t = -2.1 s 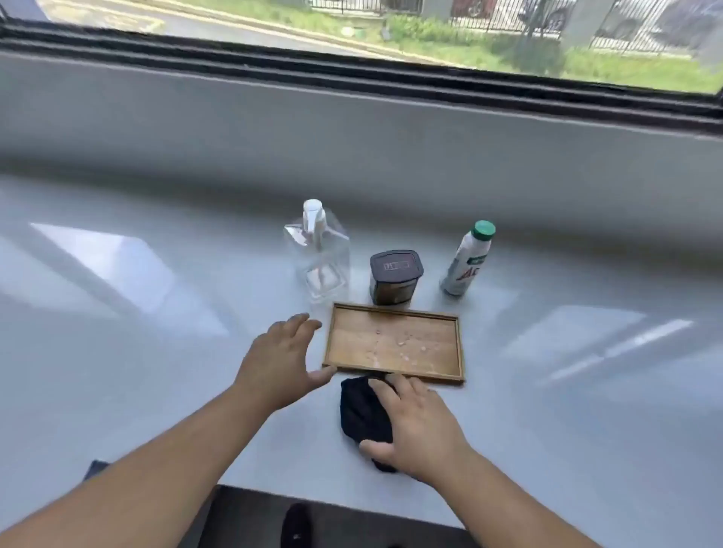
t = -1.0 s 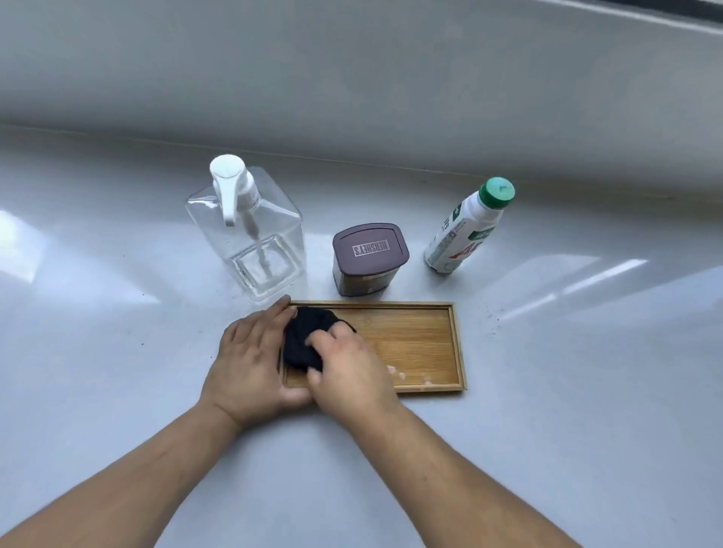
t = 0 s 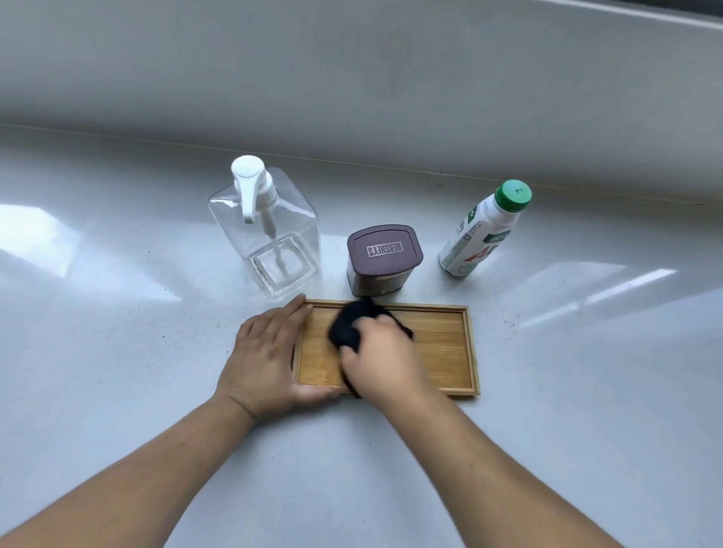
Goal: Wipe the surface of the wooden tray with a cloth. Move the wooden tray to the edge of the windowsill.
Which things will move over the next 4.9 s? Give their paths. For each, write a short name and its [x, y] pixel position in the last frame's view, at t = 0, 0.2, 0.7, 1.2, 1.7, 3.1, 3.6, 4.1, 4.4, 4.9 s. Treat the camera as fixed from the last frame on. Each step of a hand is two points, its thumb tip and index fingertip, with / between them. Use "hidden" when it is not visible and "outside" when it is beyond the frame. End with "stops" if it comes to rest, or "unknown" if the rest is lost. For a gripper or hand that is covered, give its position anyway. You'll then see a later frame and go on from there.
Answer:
black cloth: [361, 325] [322, 330] [327, 421] [331, 431] stops
wooden tray: [386, 348] [386, 348] [386, 348] [384, 352] [396, 349] [614, 274] [615, 241] [598, 229] [590, 231] [597, 223]
left hand: [336, 388]/[307, 307] [325, 383]/[301, 305] [293, 356]/[279, 329] [297, 321]/[299, 345] [333, 339]/[323, 345] [603, 257]/[603, 254] [638, 210]/[592, 216] [614, 199]/[578, 209] [591, 204]/[591, 206] [631, 223]/[578, 208]
right hand: [348, 347]/[357, 334] [321, 358]/[321, 339] [322, 480]/[324, 437] [489, 335]/[489, 340] [513, 316]/[493, 326] outside outside outside/[708, 203] outside/[708, 204] [698, 262]/[693, 251]

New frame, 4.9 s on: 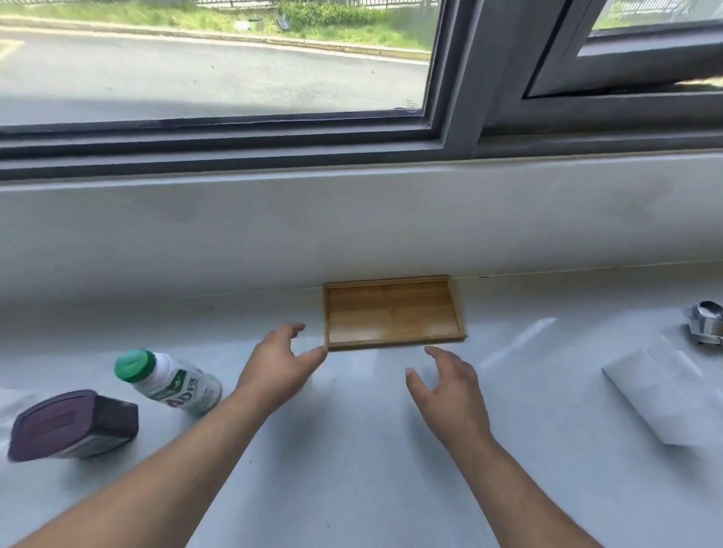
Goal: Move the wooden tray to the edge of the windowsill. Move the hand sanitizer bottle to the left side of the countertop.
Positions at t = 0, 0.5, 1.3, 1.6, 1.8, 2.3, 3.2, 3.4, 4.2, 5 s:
clear pump bottle: outside outside outside outside [3, 412] outside hidden hidden hidden hidden
left hand: [323, 346]/[302, 326] outside/[50, 496] outside outside outside outside unknown
right hand: [412, 370]/[428, 349] [191, 517]/[228, 448] outside outside/[1, 437] outside/[1, 433] outside unknown

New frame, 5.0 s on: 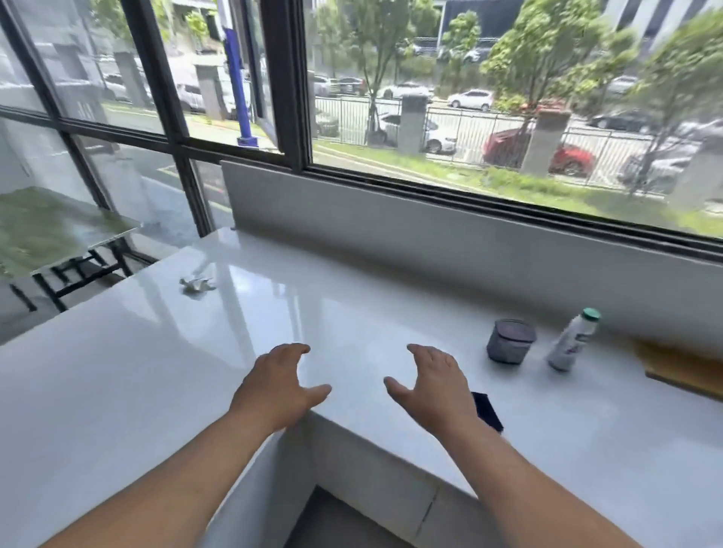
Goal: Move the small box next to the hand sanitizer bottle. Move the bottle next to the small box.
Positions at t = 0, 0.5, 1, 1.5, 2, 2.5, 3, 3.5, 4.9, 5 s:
small box with purple lid: [511, 341] [511, 341] [511, 341] [533, 344] [495, 325] [314, 314] [83, 405] [28, 461] hidden hidden
left hand: [328, 384]/[308, 342] [513, 346]/[492, 314] [531, 332]/[521, 306] [544, 345]/[531, 320] [513, 321]/[491, 308] [325, 308]/[307, 299] [85, 391]/[59, 392] [18, 455]/outside [461, 316]/[450, 289] [505, 321]/[492, 294]
right hand: [388, 377]/[410, 346] [567, 366]/[581, 353] [574, 355]/[593, 356] [554, 354]/[553, 359] [513, 334]/[509, 334] [330, 315]/[324, 320] [98, 397]/[94, 407] [41, 449]/[34, 460] [496, 336]/[510, 326] [535, 343]/[549, 336]

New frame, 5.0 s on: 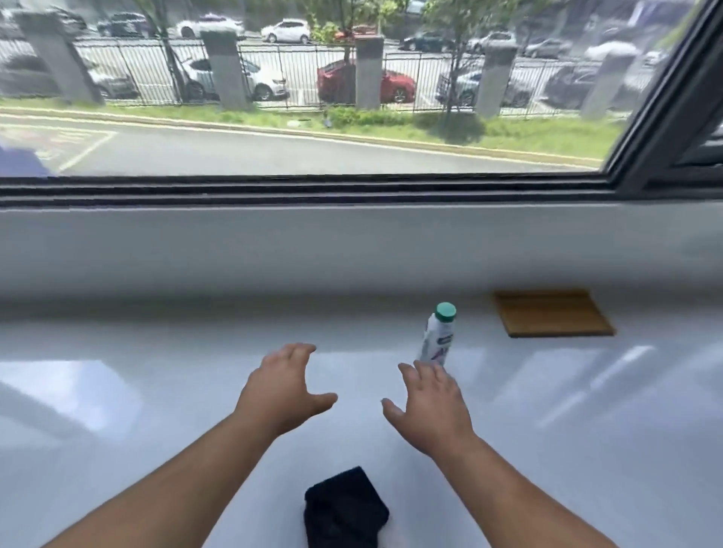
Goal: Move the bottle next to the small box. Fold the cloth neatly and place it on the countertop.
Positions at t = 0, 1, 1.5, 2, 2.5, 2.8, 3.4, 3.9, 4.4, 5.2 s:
black cloth: [345, 512] [345, 512] [345, 512] [345, 512] [345, 512] [345, 512] [345, 512] [345, 512] [361, 533] [367, 364]
white bottle with green cap: [438, 337] [438, 341] [241, 388] outside outside hidden hidden hidden hidden hidden
left hand: [336, 391]/[313, 342] [455, 342]/[442, 324] [256, 388]/[237, 370] outside outside outside outside outside/[193, 506] [352, 496]/[345, 498] [363, 360]/[351, 324]
right hand: [385, 398]/[402, 366] [446, 365]/[435, 358] [256, 405]/[250, 407] outside outside outside outside [274, 528]/[289, 487] [399, 521]/[399, 518] [363, 303]/[365, 315]

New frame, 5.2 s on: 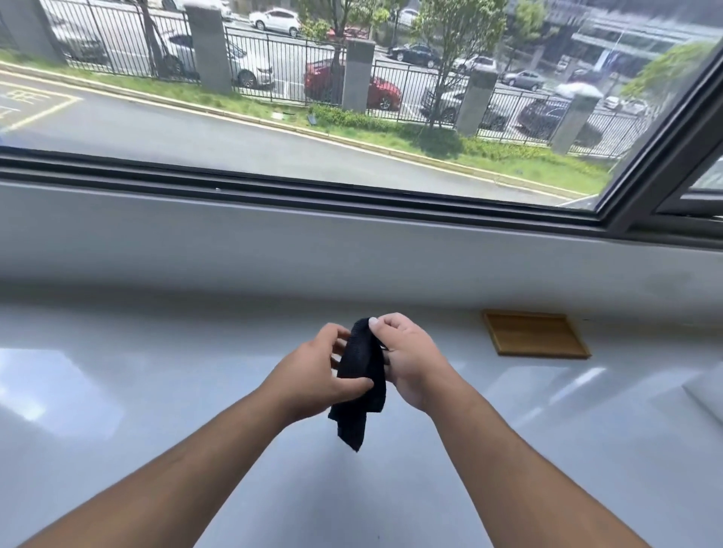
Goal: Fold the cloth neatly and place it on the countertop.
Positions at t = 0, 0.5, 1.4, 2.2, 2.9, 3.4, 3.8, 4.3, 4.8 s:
black cloth: [359, 379] [363, 380] [374, 360] [368, 376] [405, 348] [390, 359] [374, 348] stops
left hand: [372, 382]/[357, 344] [345, 372]/[351, 364] [402, 304]/[419, 314] [380, 353]/[391, 353] [425, 359]/[432, 328] [440, 289]/[452, 297] [392, 286]/[410, 296] [336, 335]/[336, 325] [337, 347]/[332, 344]
right hand: [370, 322]/[372, 334] [394, 323]/[397, 333] [451, 340]/[392, 368] [409, 372]/[393, 335] [453, 296]/[412, 269] [456, 321]/[408, 336] [453, 328]/[423, 318] [449, 332]/[455, 296] [457, 321]/[464, 331]

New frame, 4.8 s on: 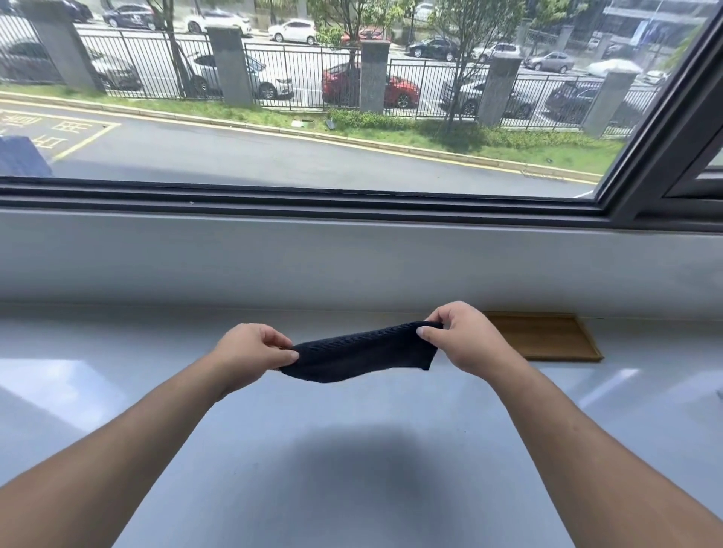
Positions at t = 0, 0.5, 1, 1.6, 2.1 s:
black cloth: [361, 351] [355, 403] [360, 376] [357, 413] [354, 432]
left hand: [294, 358]/[291, 355] [342, 362]/[338, 367] [343, 386]/[353, 344] [337, 372]/[335, 375] [342, 438]/[339, 415]
right hand: [421, 328]/[428, 339] [366, 359]/[364, 366] [376, 370]/[364, 357] [380, 375]/[371, 374] [370, 438]/[370, 419]

